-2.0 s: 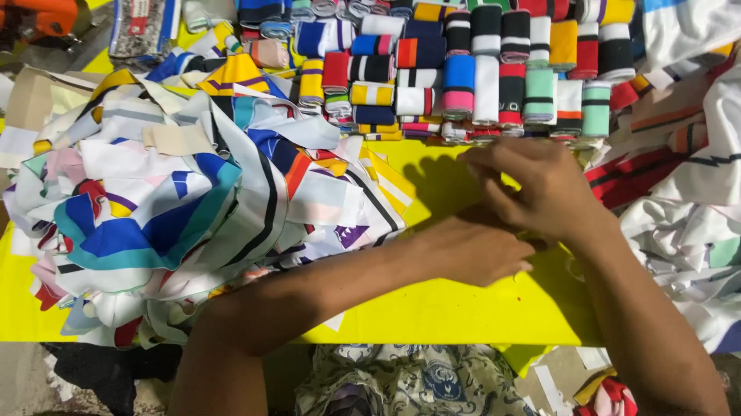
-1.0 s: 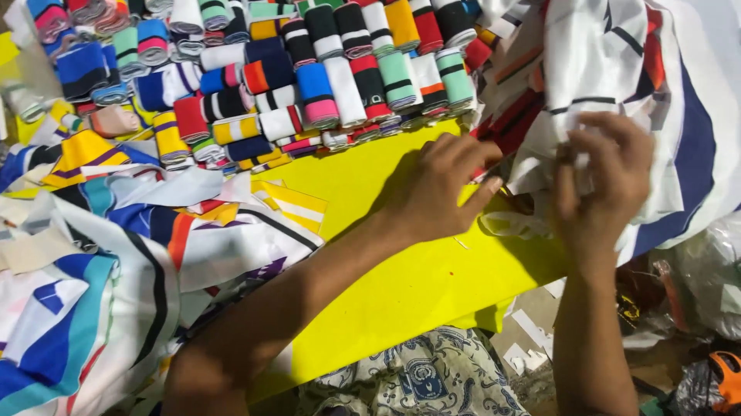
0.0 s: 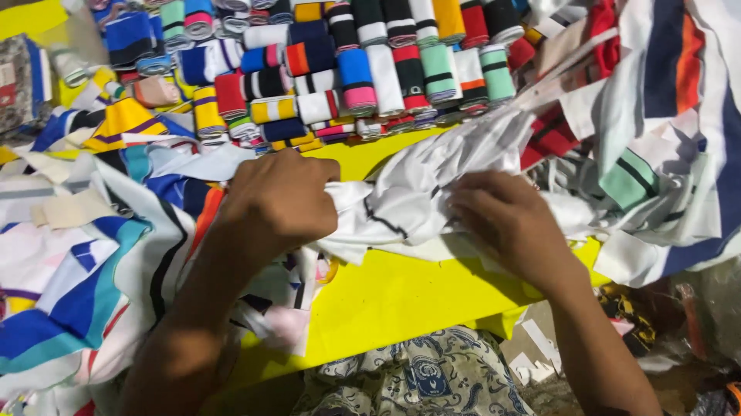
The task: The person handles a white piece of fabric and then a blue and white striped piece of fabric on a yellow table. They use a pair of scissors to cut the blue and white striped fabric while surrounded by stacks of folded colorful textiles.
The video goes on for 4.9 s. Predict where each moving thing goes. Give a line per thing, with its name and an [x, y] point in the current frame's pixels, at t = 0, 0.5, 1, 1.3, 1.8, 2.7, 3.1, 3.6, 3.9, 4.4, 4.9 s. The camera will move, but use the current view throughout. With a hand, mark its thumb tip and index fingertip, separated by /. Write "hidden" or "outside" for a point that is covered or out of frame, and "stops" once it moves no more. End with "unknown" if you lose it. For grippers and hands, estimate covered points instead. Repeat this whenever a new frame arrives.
white fabric with black and purple print: [434, 191] [377, 198] [330, 208] [302, 212] [295, 200] [322, 209] [305, 199] [308, 198] [310, 209] [289, 207] [281, 196]
left hand: [323, 198]/[335, 185] [310, 207]/[333, 185] [233, 183]/[258, 193] [158, 193]/[199, 200] [155, 153]/[158, 167] [271, 189]/[291, 164] [248, 180]/[279, 134] [287, 182]/[276, 133] [270, 192]/[275, 146] [237, 172]/[246, 127] [214, 198]/[197, 111]
right hand: [457, 212]/[447, 201] [394, 229]/[377, 217] [371, 194]/[364, 146] [373, 191]/[366, 133] [406, 169]/[414, 159] [390, 218]/[365, 205] [368, 240]/[341, 227] [359, 258]/[345, 244] [382, 210]/[357, 182] [379, 199]/[374, 196] [413, 193]/[415, 191]

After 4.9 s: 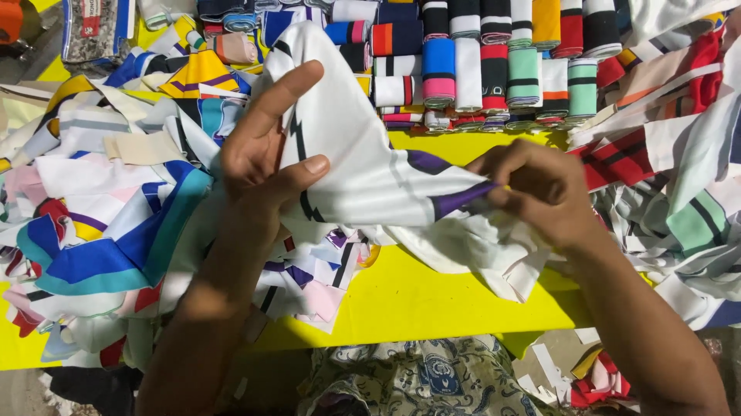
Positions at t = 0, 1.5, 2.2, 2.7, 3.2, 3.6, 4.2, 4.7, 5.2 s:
white fabric with black and purple print: [370, 173] [414, 207] [428, 223] [485, 201] [690, 158] outside stops
white fabric with navy and orange bands: [724, 141] [724, 141] [724, 141] [724, 141] [724, 141] [724, 141] outside outside outside
left hand: [317, 163]/[310, 74] [403, 226]/[408, 154] [384, 202]/[410, 182] [451, 235]/[459, 193] [572, 210]/[585, 141] [731, 300]/outside [715, 254]/[725, 231] [729, 209]/outside [734, 218]/outside
right hand: [492, 195]/[494, 193] [488, 200]/[478, 187] [450, 245]/[444, 224] [508, 231]/[490, 162] [705, 187]/outside outside outside outside outside

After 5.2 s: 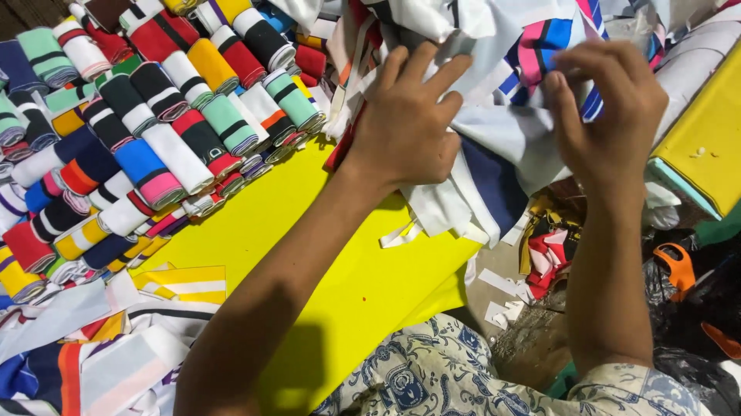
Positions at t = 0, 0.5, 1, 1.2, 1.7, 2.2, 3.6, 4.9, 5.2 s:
blue and white striped fabric: [538, 64] [548, 62] [540, 68] [532, 81] [461, 115] [392, 193] [131, 348] [31, 405] [23, 415]
white fabric with navy and orange bands: [492, 168] [501, 181] [500, 183] [490, 190] [490, 190] hidden hidden hidden hidden
left hand: [453, 133]/[451, 103] [506, 120]/[525, 80] [505, 114]/[515, 100] [496, 128]/[487, 124] [356, 139]/[354, 151] [338, 279]/[329, 279] [269, 339]/[265, 292] [238, 325]/[239, 309] [174, 307]/[186, 304]
right hand: [554, 67]/[559, 63] [600, 35]/[606, 33] [597, 60]/[578, 37] [589, 50]/[589, 29] [571, 43]/[567, 28] [493, 76]/[493, 51] [347, 194]/[358, 194] [310, 238]/[306, 237] [245, 312]/[229, 303]

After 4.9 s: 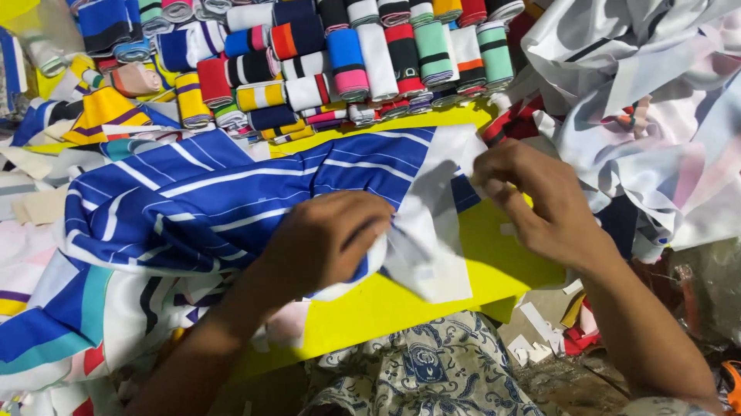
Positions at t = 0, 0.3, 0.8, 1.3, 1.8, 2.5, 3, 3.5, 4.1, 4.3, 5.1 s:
blue and white striped fabric: [272, 202] [256, 208] [245, 211] [221, 211] [221, 214] [254, 218] [269, 198] [286, 229] [321, 236] [338, 234] [401, 210]
left hand: [386, 230]/[392, 217] [350, 187]/[355, 190] [328, 183]/[344, 189] [273, 158]/[292, 157] [318, 224]/[318, 179] [217, 317]/[291, 307] [356, 318]/[348, 220] [317, 206]/[339, 207] [310, 154]/[345, 86] [320, 171]/[373, 133] [258, 283]/[278, 135]
right hand: [496, 183]/[480, 181] [393, 222]/[386, 207] [394, 214]/[391, 206] [409, 203]/[396, 174] [435, 181]/[430, 178] [472, 194]/[444, 199] [516, 92]/[518, 109] [447, 121]/[444, 119] [378, 340]/[370, 265] [380, 295]/[372, 249] [573, 87]/[585, 79]

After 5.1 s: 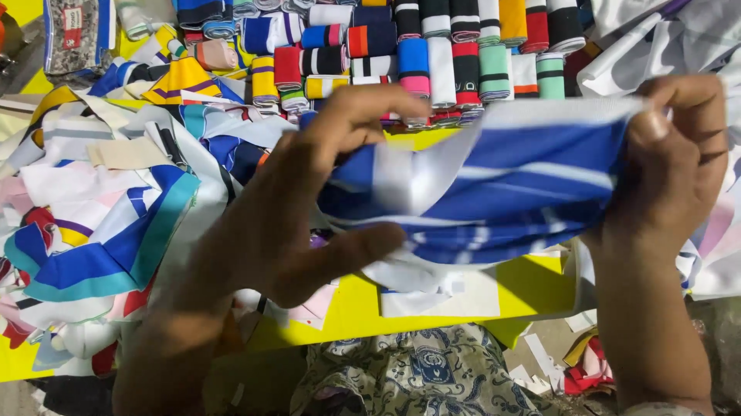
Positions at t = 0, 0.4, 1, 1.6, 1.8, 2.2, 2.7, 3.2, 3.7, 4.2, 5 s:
blue and white striped fabric: [475, 202] [436, 224] [377, 239] [369, 247] [367, 250] [361, 249] [360, 254] [365, 252] [363, 251] [367, 251] [369, 247]
small scissors: hidden [634, 175] hidden hidden hidden [489, 178] [492, 172] hidden hidden hidden [465, 167]
left hand: [387, 227]/[405, 113] [348, 216]/[323, 137] [315, 227]/[294, 125] [406, 175]/[378, 210] [418, 188]/[415, 203] [402, 173]/[415, 168] [409, 197]/[415, 180] [430, 215]/[431, 185] [419, 206]/[431, 184] [422, 204]/[426, 186] [417, 190]/[424, 185]
right hand: [644, 119]/[653, 115] [558, 205]/[568, 133] [508, 214]/[498, 192] [473, 188]/[463, 203] [454, 192]/[445, 210] [467, 186]/[447, 203] [461, 190]/[442, 195] [460, 175]/[447, 178] [449, 171]/[440, 174] [446, 171]/[435, 169] [464, 174]/[437, 172]

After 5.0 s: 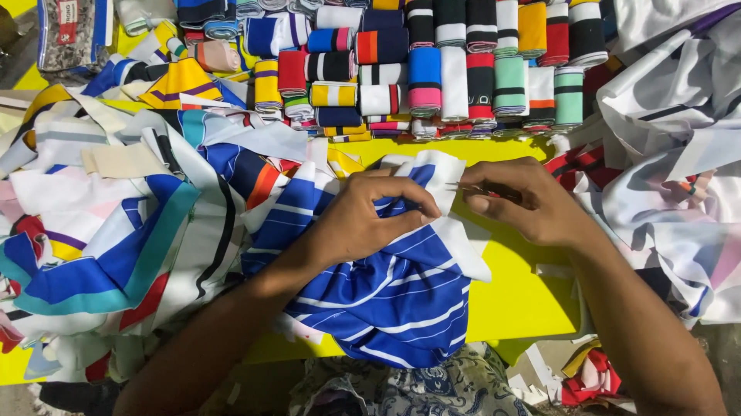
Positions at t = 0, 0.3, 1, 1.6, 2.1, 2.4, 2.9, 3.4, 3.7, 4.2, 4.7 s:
small scissors: [480, 190] [472, 190] [465, 189] [460, 201] stops
left hand: [430, 213]/[437, 208] [428, 195]/[429, 179] [424, 200]/[433, 176] [425, 209]/[439, 189] [428, 211]/[443, 191] [425, 207]/[436, 194] [432, 211]/[439, 191] [435, 218]/[444, 187] stops
right hand: [479, 197]/[450, 192] [480, 196]/[446, 192] [464, 195]/[447, 198] [462, 207]/[444, 210] [454, 205]/[438, 208] [451, 204]/[436, 209] [453, 205]/[437, 208] [452, 206]/[431, 208] [456, 200]/[433, 207] stops

